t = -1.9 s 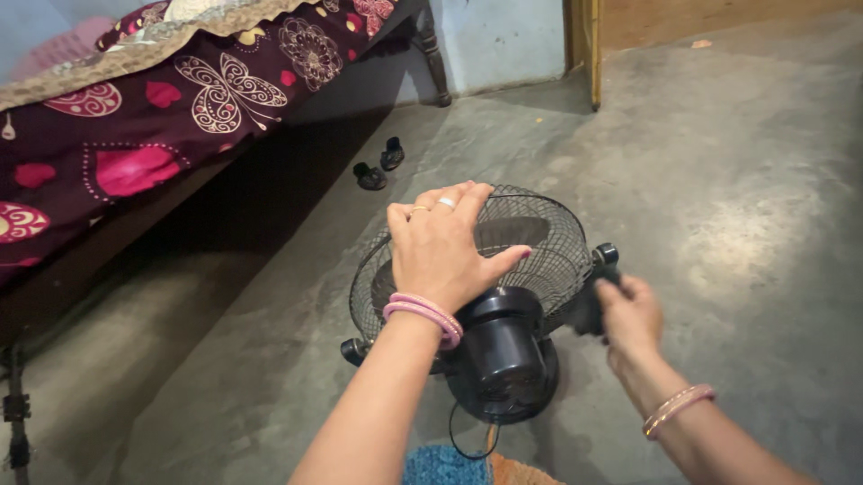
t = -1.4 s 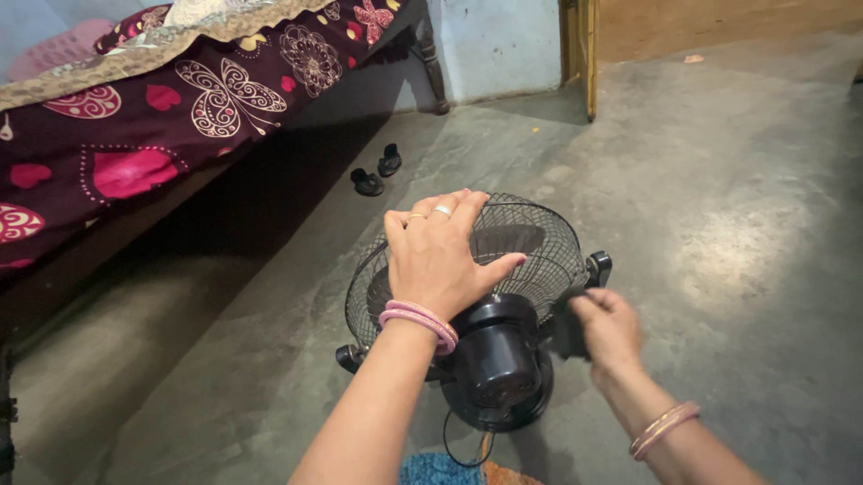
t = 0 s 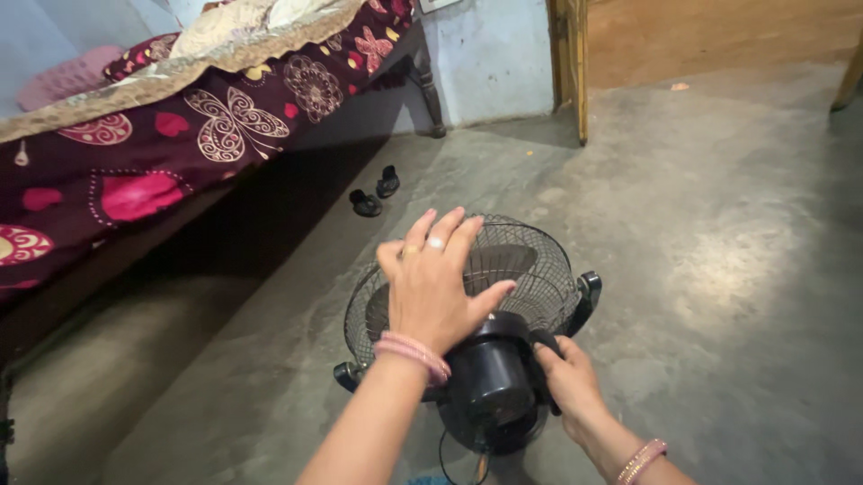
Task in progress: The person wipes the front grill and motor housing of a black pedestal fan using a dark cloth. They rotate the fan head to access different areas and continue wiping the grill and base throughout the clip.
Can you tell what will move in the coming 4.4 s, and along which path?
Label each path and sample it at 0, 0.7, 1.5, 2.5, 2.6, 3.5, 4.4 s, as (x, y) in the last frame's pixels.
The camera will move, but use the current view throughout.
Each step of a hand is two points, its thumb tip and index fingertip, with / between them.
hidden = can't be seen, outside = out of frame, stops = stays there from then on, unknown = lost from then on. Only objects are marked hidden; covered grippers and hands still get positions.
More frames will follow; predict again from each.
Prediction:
dark cloth: (546, 358) (599, 334) (591, 331) (602, 309) (594, 327) (605, 260) (609, 314)
left hand: (511, 287)/(476, 221) (517, 426)/(510, 358) (511, 412)/(480, 349) (507, 411)/(478, 350) (507, 409)/(478, 351) stops
right hand: (541, 344)/(534, 344) (614, 316)/(608, 312) (602, 327)/(610, 316) (602, 294)/(601, 283) (600, 306)/(600, 302) (595, 255)/(595, 259) (613, 277)/(592, 286)

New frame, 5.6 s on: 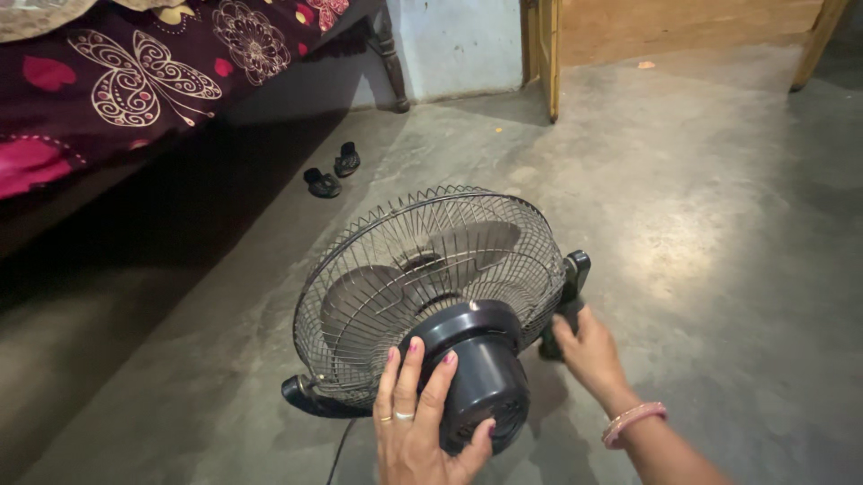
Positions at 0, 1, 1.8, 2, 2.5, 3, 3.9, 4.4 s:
dark cloth: (558, 330) (569, 324) (573, 315) (560, 319) (545, 344) (528, 364) (516, 352) (520, 352)
left hand: (486, 423)/(448, 360) (490, 424)/(450, 360) (484, 423)/(447, 363) (484, 421)/(445, 361) (473, 444)/(413, 364) (441, 438)/(379, 369) (379, 420)/(318, 363) (379, 415)/(320, 360)
right hand: (557, 318)/(567, 309) (567, 324)/(573, 303) (569, 314)/(586, 302) (550, 321)/(567, 310) (542, 350)/(546, 333) (535, 362)/(531, 333) (529, 383)/(516, 355) (526, 391)/(515, 361)

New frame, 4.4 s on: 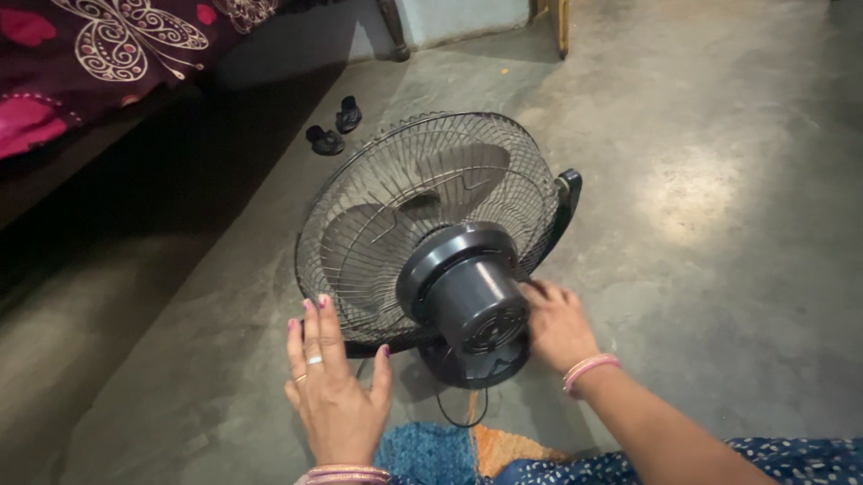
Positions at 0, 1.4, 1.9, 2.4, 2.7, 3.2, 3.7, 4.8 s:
black table fan: (442, 247) (442, 251) (438, 249) (435, 252) (429, 253) (431, 253) (432, 250) (423, 263)
dark cloth: (526, 292) (464, 362) (461, 361) (462, 403) (503, 342) (512, 337) (521, 332) (474, 353)
left hand: (385, 349)/(323, 299) (382, 348)/(324, 297) (383, 343)/(328, 294) (386, 344)/(328, 293) (388, 343)/(326, 292) (383, 340)/(327, 288) (383, 340)/(329, 286) (416, 359)/(394, 317)
right hand: (533, 329)/(521, 301) (500, 377)/(481, 356) (500, 391)/(475, 370) (492, 413)/(464, 404) (511, 348)/(502, 320) (456, 393)/(433, 368) (547, 341)/(520, 321) (478, 339)/(474, 316)

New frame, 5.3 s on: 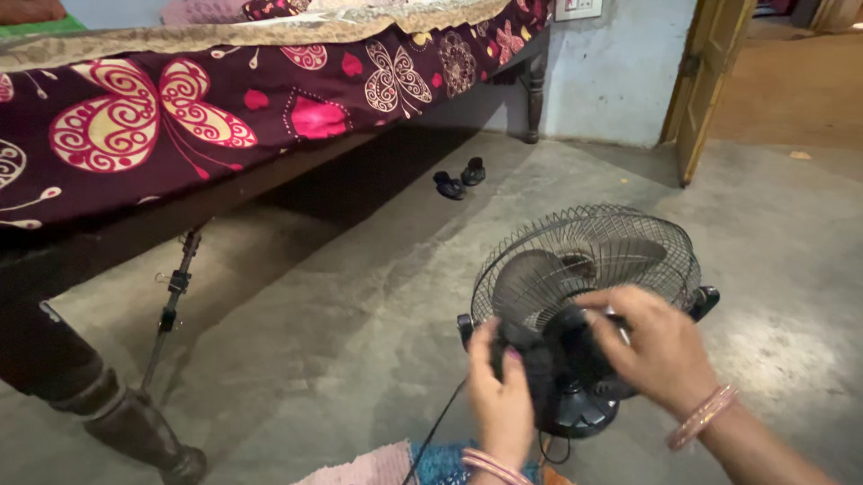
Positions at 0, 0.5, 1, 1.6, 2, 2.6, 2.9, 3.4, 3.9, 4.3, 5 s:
dark cloth: (529, 361) (525, 270) (463, 303) (468, 315) (460, 317) (459, 336) (462, 344) (476, 362) (463, 341) (476, 354) (491, 363)
left hand: (512, 347)/(495, 317) (517, 292)/(513, 262) (457, 321)/(438, 288) (468, 332)/(452, 308) (464, 327)/(447, 313) (473, 346)/(450, 334) (474, 350)/(462, 339) (493, 366)/(489, 360) (478, 341)/(463, 335) (489, 349)/(482, 346) (503, 370)/(501, 364)
right hand: (587, 320)/(582, 299) (542, 243)/(549, 218) (542, 242)/(548, 218) (542, 238)/(549, 218) (539, 239)/(546, 218) (543, 240)/(549, 219) (542, 241)/(547, 220) (539, 236)/(545, 218) (544, 238)/(548, 219) (541, 236)/(550, 221) (551, 226)/(558, 207)

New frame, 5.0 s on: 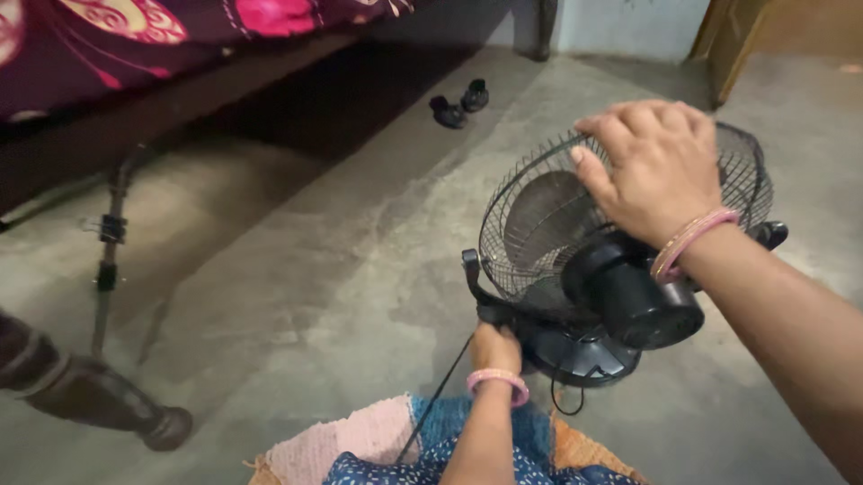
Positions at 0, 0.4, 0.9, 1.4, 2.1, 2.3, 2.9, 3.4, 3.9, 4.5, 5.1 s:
black table fan: (614, 251) (610, 264) (606, 261) (613, 255) (600, 251) (600, 252) (592, 247) (578, 245) (575, 249) (567, 251) (566, 248)
dark cloth: (494, 318) (498, 368) (490, 353) (549, 377) (625, 362) (624, 385) (563, 376) (536, 384) (529, 385) (533, 393) (548, 388)
left hand: (507, 326)/(504, 319) (501, 342)/(484, 329) (477, 317)/(493, 316) (479, 280)/(466, 273) (510, 277)/(493, 278) (509, 271)/(495, 286) (506, 269)/(493, 286) (489, 269)/(484, 282) (494, 271)/(485, 285) (494, 269)/(485, 280) (512, 266)/(500, 279)
right hand: (577, 157)/(587, 132) (582, 185)/(589, 145) (483, 373)/(487, 329) (548, 375)/(541, 345) (633, 364)/(618, 332) (623, 375)/(610, 347) (561, 380)/(557, 355) (545, 386)/(533, 358) (543, 392)/(531, 364) (554, 389)/(538, 358) (558, 386)/(547, 357)

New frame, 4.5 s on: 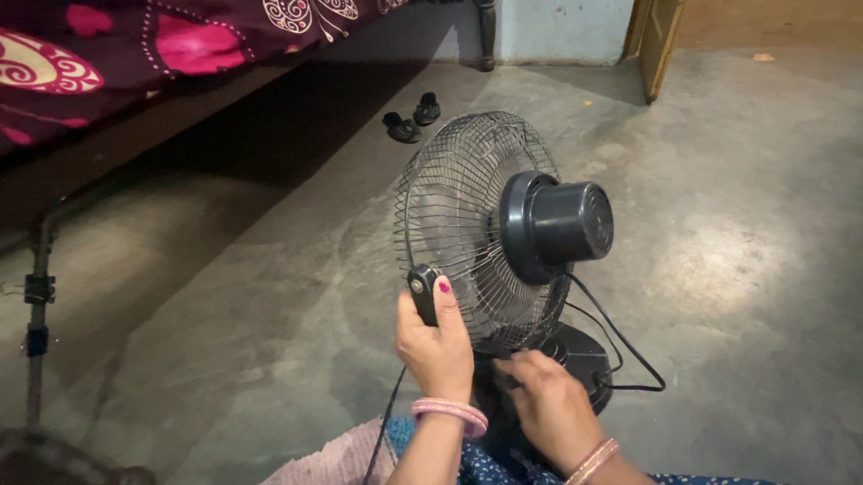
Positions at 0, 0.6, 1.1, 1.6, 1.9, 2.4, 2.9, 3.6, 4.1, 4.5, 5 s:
dark cloth: (502, 397) (516, 391) (533, 399) (565, 403) (553, 412) (561, 412) (556, 398) (540, 376) (544, 382) (562, 377) (547, 366)
left hand: (444, 280)/(438, 291) (461, 275)/(453, 289) (470, 276)/(460, 294) (473, 273)/(458, 292) (473, 271)/(458, 287) (477, 270)/(461, 289) (475, 273)/(462, 293) (472, 271)/(458, 292) (468, 269)/(451, 288) (472, 269)/(458, 288) (469, 278)/(456, 292)
right hand: (522, 391)/(503, 361) (524, 387)/(511, 359) (548, 391)/(524, 359) (569, 342)/(567, 336) (553, 378)/(544, 362) (550, 352)/(557, 353) (543, 364)/(560, 349) (534, 380)/(548, 343) (534, 394)/(557, 351) (544, 384)/(566, 358) (531, 426)/(513, 370)

